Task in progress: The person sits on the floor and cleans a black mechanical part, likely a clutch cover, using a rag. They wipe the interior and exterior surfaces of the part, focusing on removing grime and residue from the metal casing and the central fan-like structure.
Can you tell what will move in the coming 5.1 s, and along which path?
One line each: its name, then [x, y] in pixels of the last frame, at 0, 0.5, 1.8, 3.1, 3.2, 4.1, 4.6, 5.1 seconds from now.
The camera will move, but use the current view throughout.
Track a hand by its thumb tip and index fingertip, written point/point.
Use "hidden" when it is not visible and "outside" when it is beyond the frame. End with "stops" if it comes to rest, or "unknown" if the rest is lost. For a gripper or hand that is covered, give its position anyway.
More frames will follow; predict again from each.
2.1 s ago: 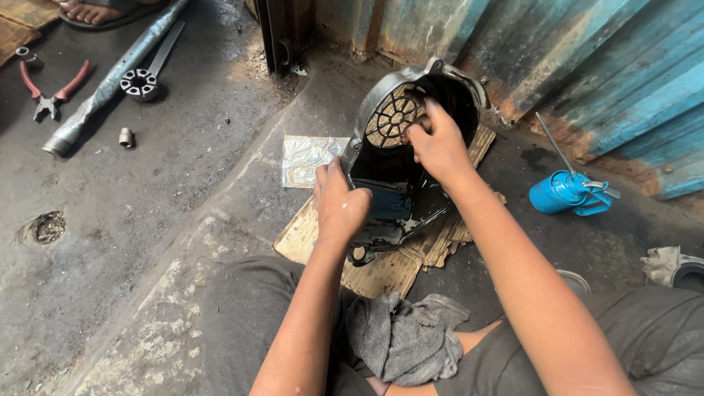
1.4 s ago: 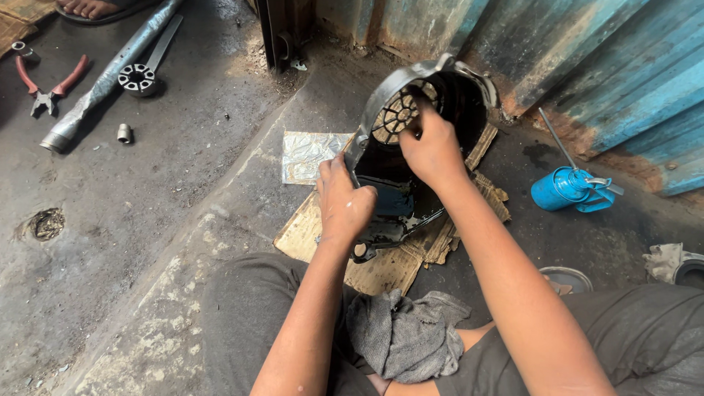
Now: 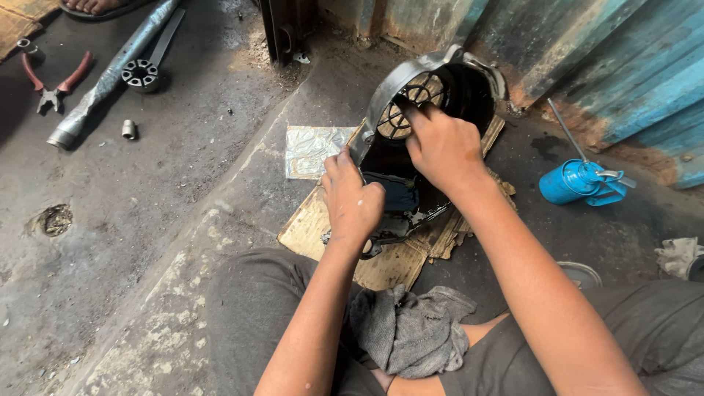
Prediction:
black fan cover with round grille: [418, 145] [426, 145] [433, 146] [451, 147] [451, 147] [449, 152] stops
left hand: [371, 188]/[343, 148] [379, 186]/[350, 145] [380, 184]/[359, 150] [390, 188]/[368, 145] stops
right hand: [413, 135]/[406, 107] [424, 140]/[411, 125] [443, 148]/[426, 138] [460, 156]/[450, 161] [455, 162]/[442, 168] [466, 149]/[459, 144] [475, 149]/[467, 135] [461, 168]/[452, 138]

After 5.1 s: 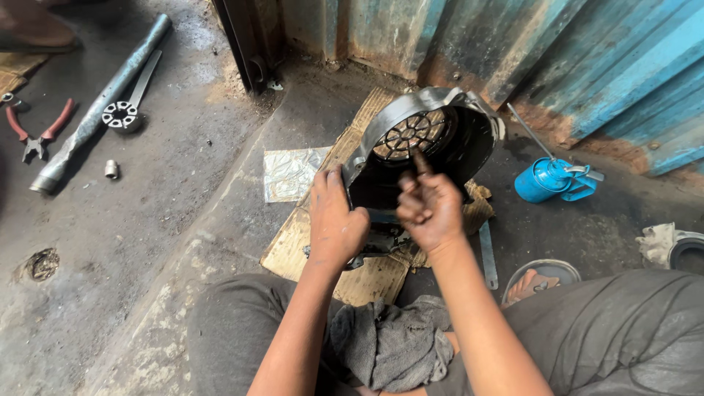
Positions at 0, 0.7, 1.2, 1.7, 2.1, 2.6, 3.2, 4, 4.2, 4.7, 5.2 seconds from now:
left hand: [355, 209]/[337, 165] [362, 212]/[342, 164] [360, 202]/[330, 165] [356, 213]/[339, 166] [359, 208]/[339, 163] [363, 211]/[343, 162] [353, 210]/[332, 167] [360, 209]/[339, 161] [360, 212]/[344, 162] [361, 211]/[342, 162] [369, 211]/[351, 160]
right hand: [426, 179]/[415, 152] [434, 152]/[422, 154] [381, 212]/[382, 168] [424, 147]/[425, 150] [428, 159]/[428, 134] [425, 153]/[443, 118] [418, 186]/[421, 139] [420, 156]/[435, 121] [419, 138]/[436, 104] [423, 154]/[423, 125] [427, 158]/[445, 118]

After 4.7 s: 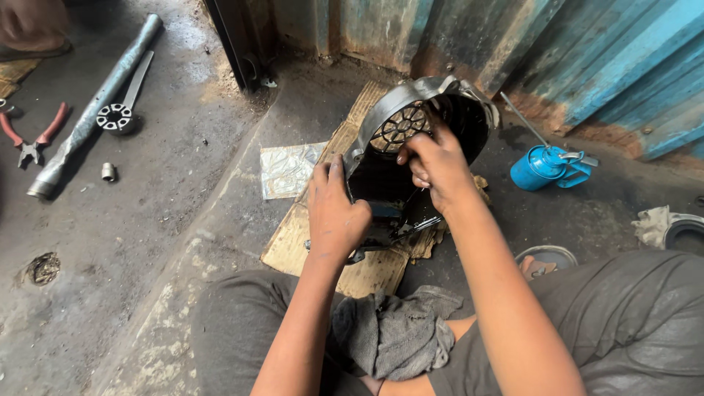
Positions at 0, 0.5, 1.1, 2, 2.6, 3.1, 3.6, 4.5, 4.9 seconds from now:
black fan cover with round grille: [405, 163] [410, 162] [409, 162] [391, 165] [394, 162] [388, 159] [381, 159] [356, 138] [359, 135]
left hand: [356, 204]/[335, 155] [364, 203]/[343, 153] [362, 201]/[339, 153] [331, 205]/[326, 163] [344, 200]/[324, 160] [342, 199]/[319, 163] [343, 195]/[313, 167] [325, 201]/[317, 170] [328, 200]/[313, 166]
right hand: [415, 144]/[414, 115] [419, 148]/[435, 107] [420, 165]/[430, 119] [431, 208]/[421, 161] [391, 152]/[395, 126] [398, 243]/[408, 211] [410, 248]/[406, 220] [413, 243]/[420, 234] [402, 247]/[408, 240]

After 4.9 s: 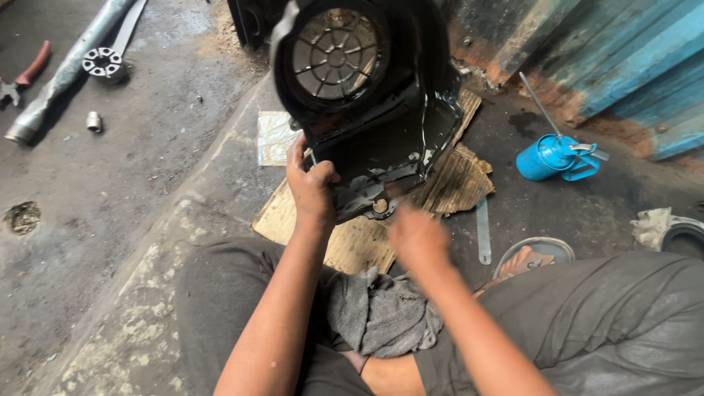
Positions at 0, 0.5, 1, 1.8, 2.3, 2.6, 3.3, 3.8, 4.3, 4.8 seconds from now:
black fan cover with round grille: [368, 101] [355, 95] [376, 95] [420, 103] [415, 112] [380, 111] [377, 110] [390, 119] [395, 111] [396, 118]
left hand: [328, 168]/[315, 131] [326, 168]/[320, 139] [329, 168]/[317, 116] [340, 177]/[327, 110] [339, 174]/[318, 120] [331, 165]/[334, 143] [321, 157]/[302, 116] [340, 160]/[325, 119] stops
right hand: [399, 226]/[406, 220] [362, 236]/[365, 223] [414, 204]/[436, 177] [484, 174]/[444, 153] [491, 172]/[451, 149] [503, 173]/[458, 146] [415, 193]/[419, 159] [449, 184]/[447, 162] [439, 187]/[438, 164] [420, 199]/[422, 165]

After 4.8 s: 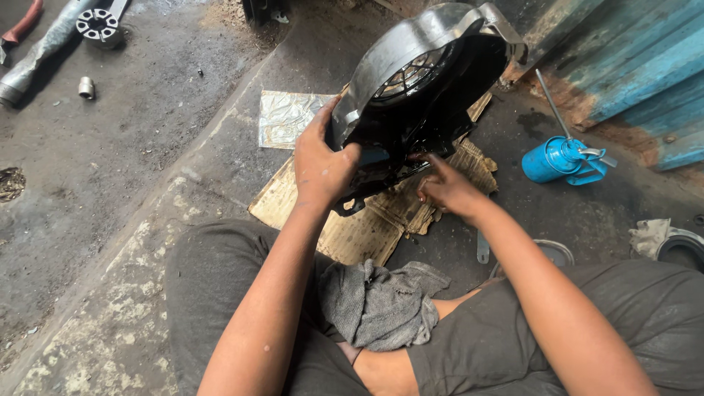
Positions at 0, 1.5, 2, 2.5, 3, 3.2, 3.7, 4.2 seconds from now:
black fan cover with round grille: [414, 105] [349, 86] [356, 86] [345, 89] [340, 101] [340, 109] [360, 119] [364, 115]
left hand: [351, 146]/[337, 98] [315, 141]/[312, 125] [325, 143]/[321, 128] [323, 146]/[317, 132] [322, 154]/[313, 143] [315, 152]/[310, 146] [325, 151]/[323, 142] [329, 147]/[325, 137]
right hand: [426, 191]/[431, 156] [424, 196]/[425, 191] [421, 199]/[431, 195] [424, 187]/[429, 184] [440, 190]/[429, 170] [405, 218]/[400, 201] [417, 221]/[406, 199] [421, 210]/[410, 184]

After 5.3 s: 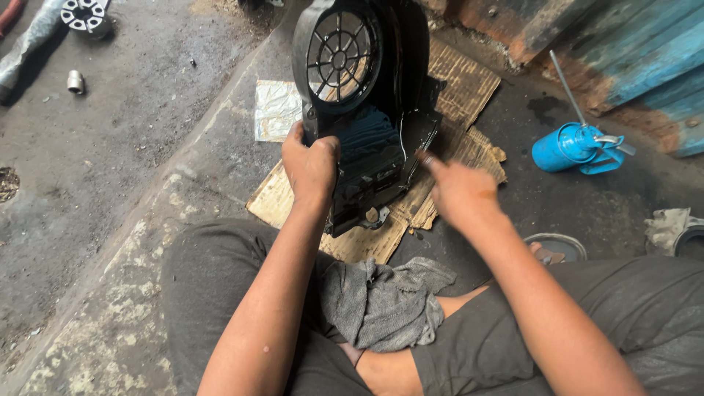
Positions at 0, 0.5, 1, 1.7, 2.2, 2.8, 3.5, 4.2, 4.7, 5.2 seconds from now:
black fan cover with round grille: [365, 110] [363, 111] [365, 108] [391, 103] [392, 105] [388, 109] [363, 111] [355, 93] [332, 84] [337, 80]
left hand: [329, 144]/[326, 128] [327, 144]/[325, 132] [328, 145]/[325, 129] [345, 144]/[319, 109] [348, 147]/[329, 114] [344, 154]/[335, 121] [327, 157]/[322, 138] [322, 143]/[314, 117] [315, 140]/[304, 128] [316, 138]/[306, 121]
right hand: [439, 191]/[427, 159] [415, 211]/[412, 183] [416, 204]/[414, 178] [428, 191]/[422, 157] [422, 199]/[419, 164] [405, 199]/[406, 162] [403, 207]/[387, 170] [402, 226]/[372, 200] [391, 214]/[387, 191] [376, 216]/[364, 200]

